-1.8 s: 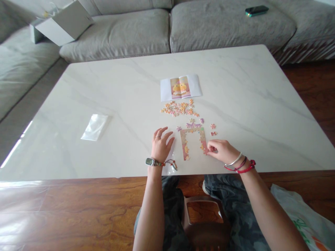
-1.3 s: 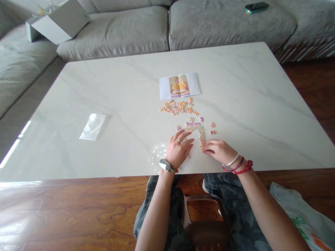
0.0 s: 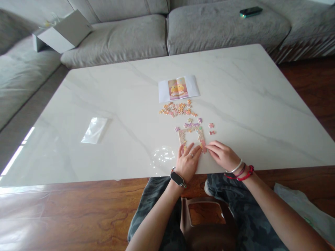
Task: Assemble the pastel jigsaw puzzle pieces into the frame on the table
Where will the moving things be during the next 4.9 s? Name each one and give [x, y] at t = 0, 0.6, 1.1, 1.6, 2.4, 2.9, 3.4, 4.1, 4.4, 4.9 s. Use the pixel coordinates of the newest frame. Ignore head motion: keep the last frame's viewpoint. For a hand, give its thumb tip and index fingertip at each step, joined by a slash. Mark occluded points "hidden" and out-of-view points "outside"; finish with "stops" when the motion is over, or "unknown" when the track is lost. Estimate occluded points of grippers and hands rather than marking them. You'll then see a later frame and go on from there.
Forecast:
dark pink puzzle piece: [212, 132] [211, 132] [212, 130] [212, 131] [212, 137] [215, 136] [215, 135] [216, 137] [216, 138] [193, 155]
left hand: [197, 157]/[204, 150] [181, 146]/[182, 140] [177, 143]/[177, 136] [164, 137]/[164, 133] [183, 147]/[186, 138] [181, 148]/[184, 139] [181, 148]/[183, 138] [174, 144]/[174, 134] [174, 148]/[174, 139] [172, 149]/[173, 141]
right hand: [212, 150]/[204, 148] [214, 134]/[213, 133] [215, 131]/[215, 131] [215, 133]/[215, 133] [215, 137]/[216, 137] [218, 136]/[216, 137] [215, 138]/[214, 133] [216, 139]/[216, 134] [216, 141]/[217, 138] [195, 159]/[191, 154]

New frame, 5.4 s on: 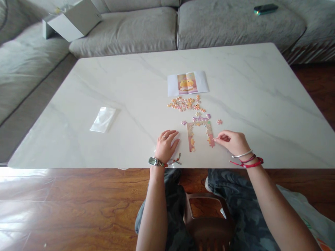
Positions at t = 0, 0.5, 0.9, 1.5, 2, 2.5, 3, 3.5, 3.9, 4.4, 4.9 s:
dark pink puzzle piece: [214, 139] [206, 148] [206, 145] [221, 134] [199, 146] [194, 151] [193, 154] [192, 154] [192, 153] [224, 130] [197, 152]
left hand: [178, 140]/[179, 133] [179, 141]/[180, 134] [177, 140]/[178, 133] [177, 139]/[180, 133] [178, 139]/[180, 132] [188, 148]/[192, 141] [189, 147]/[192, 142] [189, 148]/[192, 142] [190, 149]/[191, 142] [191, 148]/[192, 140] [186, 144]/[187, 139]
right hand: [215, 141]/[217, 140] [209, 149]/[208, 148] [209, 147]/[209, 145] [223, 135]/[219, 133] [200, 151]/[195, 141] [197, 156]/[193, 152] [195, 158]/[190, 157] [195, 158]/[190, 156] [197, 159]/[190, 157] [226, 133]/[225, 132] [198, 153]/[197, 151]

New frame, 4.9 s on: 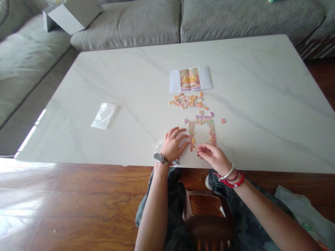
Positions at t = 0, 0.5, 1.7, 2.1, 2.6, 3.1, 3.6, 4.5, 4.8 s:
dark pink puzzle piece: [198, 152] [199, 147] [226, 127] [226, 127] [226, 127] [226, 127] [226, 127] [213, 141] [216, 145]
light pink puzzle piece: [223, 121] [223, 121] [205, 142] [204, 147] [216, 148] [230, 124] [233, 120] stops
left hand: [188, 143]/[189, 138] [187, 144]/[188, 139] [182, 128]/[184, 123] [180, 133]/[182, 129] [188, 135]/[191, 132] [185, 131]/[188, 127] [181, 127]/[183, 123] [203, 141]/[206, 138] [213, 149]/[214, 150]
right hand: [199, 153]/[198, 151] [204, 146]/[203, 145] [206, 141]/[204, 136] [204, 148]/[203, 147] [215, 149]/[216, 149] [231, 125]/[230, 122] [233, 122]/[232, 118] [218, 147]/[212, 138] [218, 147]/[219, 142]

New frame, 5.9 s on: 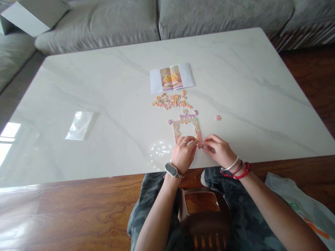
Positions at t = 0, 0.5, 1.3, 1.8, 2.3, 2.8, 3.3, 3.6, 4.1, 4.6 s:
light pink puzzle piece: [218, 118] [218, 118] [218, 118] [218, 118] [218, 118] [218, 118] [217, 117] [215, 118] [181, 155] [179, 156]
left hand: [196, 146]/[200, 142] [198, 147]/[202, 146] [167, 124]/[166, 120] [149, 116]/[147, 113] [141, 118]/[141, 118] [147, 113]/[147, 110] [150, 116]/[151, 112] [153, 127]/[154, 123] [160, 139]/[164, 135] [169, 142]/[172, 139]
right hand: [205, 148]/[200, 147] [204, 148]/[199, 149] [225, 107]/[221, 106] [229, 100]/[233, 94] [232, 106]/[237, 101] [217, 105]/[219, 104] [221, 118]/[222, 116] [214, 120]/[215, 118] [181, 157]/[180, 158] [181, 160]/[177, 159]

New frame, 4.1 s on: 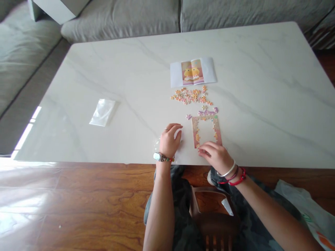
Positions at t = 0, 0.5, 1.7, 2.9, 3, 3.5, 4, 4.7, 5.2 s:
left hand: [180, 132]/[184, 129] [188, 136]/[191, 133] [193, 143]/[196, 140] [195, 144]/[198, 137] [196, 144]/[197, 136] [192, 141]/[195, 130] [194, 143]/[196, 133] [196, 142]/[197, 131] [191, 132]/[191, 118]
right hand: [200, 152]/[198, 153] [199, 155]/[194, 154] [201, 152]/[196, 151] [204, 154]/[196, 151] [210, 150]/[202, 146] [215, 145]/[210, 143] [216, 143]/[213, 132] [216, 142]/[213, 131] [222, 127]/[219, 116]

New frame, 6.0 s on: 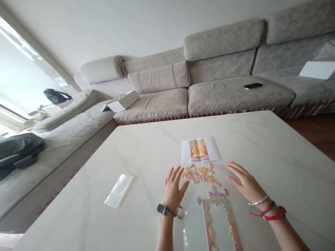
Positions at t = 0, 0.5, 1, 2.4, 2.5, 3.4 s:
lilac puzzle piece: hidden hidden [227, 215] outside [215, 250] [245, 212]
left hand: [186, 181]/[183, 169] [188, 194]/[187, 181] [200, 220]/[197, 204] [213, 243]/[208, 209] [212, 241]/[208, 208] [214, 243]/[215, 213]
right hand: [230, 176]/[226, 166] [231, 187]/[226, 179] [229, 223]/[226, 219] outside outside [249, 217]/[245, 213]

